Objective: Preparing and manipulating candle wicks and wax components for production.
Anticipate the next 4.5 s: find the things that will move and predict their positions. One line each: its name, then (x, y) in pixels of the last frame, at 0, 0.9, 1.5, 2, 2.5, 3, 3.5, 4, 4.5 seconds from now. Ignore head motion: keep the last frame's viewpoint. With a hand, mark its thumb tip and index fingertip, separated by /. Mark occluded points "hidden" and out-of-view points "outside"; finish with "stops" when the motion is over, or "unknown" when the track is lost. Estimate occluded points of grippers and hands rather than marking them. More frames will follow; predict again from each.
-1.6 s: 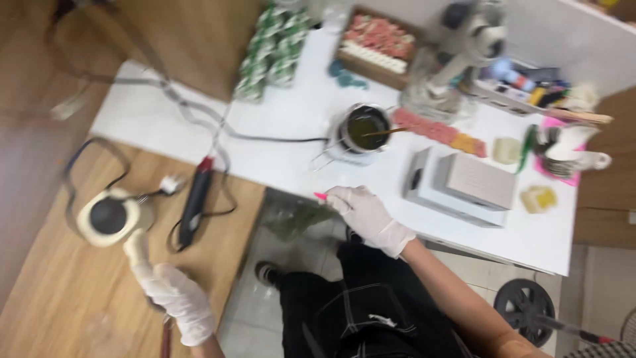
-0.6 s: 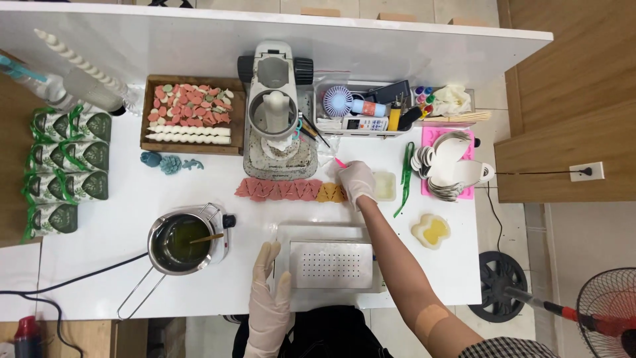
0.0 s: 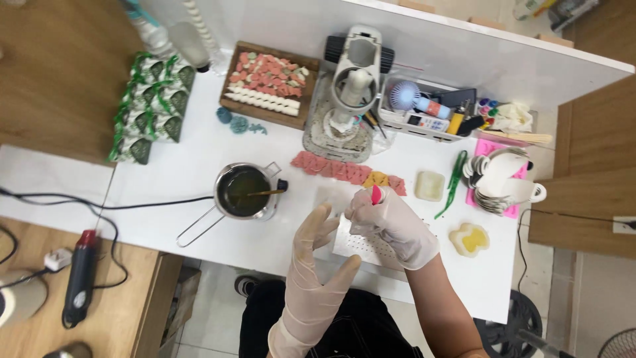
pink tweezers: (377, 195) outside outside outside outside (99, 344) (403, 212) (404, 149) (392, 149)
clear triangular plastic mold: (356, 209) outside outside outside outside hidden hidden hidden hidden
left hand: (356, 261)/(320, 208) outside outside outside outside (82, 348)/(88, 334) (244, 285)/(254, 276) (275, 277)/(281, 269) (286, 274)/(291, 266)
right hand: (358, 214)/(353, 215) outside outside outside outside outside/(99, 345) (391, 217)/(394, 209) (397, 153)/(404, 151) (395, 154)/(397, 155)

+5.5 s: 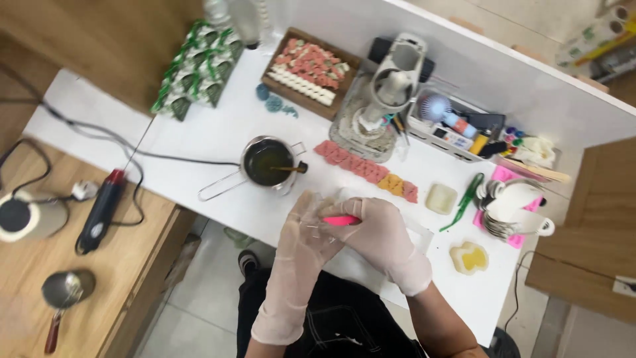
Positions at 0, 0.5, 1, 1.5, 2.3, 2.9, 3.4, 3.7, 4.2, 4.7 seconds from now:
pink tweezers: (339, 220) (145, 267) outside outside outside outside outside outside outside outside
clear triangular plastic mold: (318, 221) (130, 305) outside outside outside outside outside outside outside outside
clear triangular plastic mold: (314, 231) (101, 333) outside outside outside outside outside outside outside outside
left hand: (288, 220)/(310, 193) (65, 324)/(114, 284) outside outside outside outside outside outside outside outside
right hand: (328, 227)/(326, 214) (118, 274)/(112, 262) outside outside outside outside outside outside outside outside

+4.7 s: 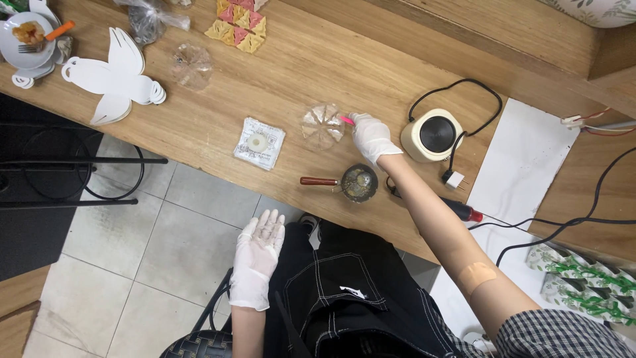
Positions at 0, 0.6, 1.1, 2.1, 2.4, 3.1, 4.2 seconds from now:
pink tweezers: (347, 120) (339, 134) (318, 143) (288, 186) (294, 167) (341, 74) outside
clear triangular plastic mold: (266, 233) (265, 234) (268, 235) (287, 197) (299, 178) (332, 90) hidden
left hand: (253, 220)/(268, 212) (252, 220)/(267, 213) (253, 222)/(268, 213) (258, 185)/(289, 182) (261, 185)/(291, 181) (230, 248)/(251, 234) (397, 285)/(404, 298)
right hand: (356, 126)/(352, 118) (351, 134)/(342, 131) (330, 143)/(317, 136) (291, 215)/(277, 183) (293, 185)/(290, 165) (322, 86)/(338, 76) outside

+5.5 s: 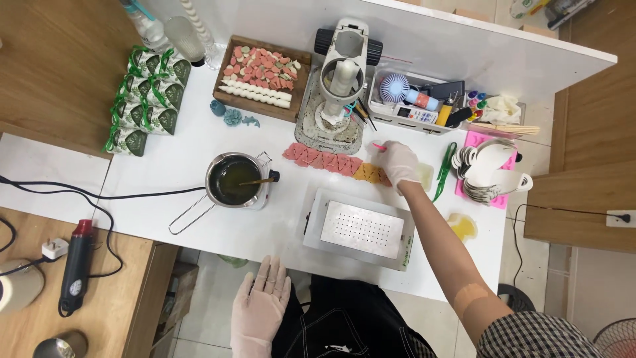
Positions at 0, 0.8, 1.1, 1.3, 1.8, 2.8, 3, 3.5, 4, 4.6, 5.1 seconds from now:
pink tweezers: (380, 148) outside outside outside outside outside (109, 330) (304, 223) (503, 204) (378, 136) (355, 119)
clear triangular plastic mold: (374, 149) outside outside outside outside hidden hidden hidden hidden hidden hidden
left hand: (248, 275)/(269, 259) outside outside outside outside outside outside (134, 289)/(122, 274) (229, 218)/(220, 206) (254, 206)/(243, 194) (243, 212)/(230, 203)
right hand: (380, 152)/(383, 150) outside outside outside outside outside (116, 337)/(122, 333) (313, 232)/(311, 228) (505, 199)/(504, 199) (381, 134)/(382, 133) (400, 148)/(405, 134)

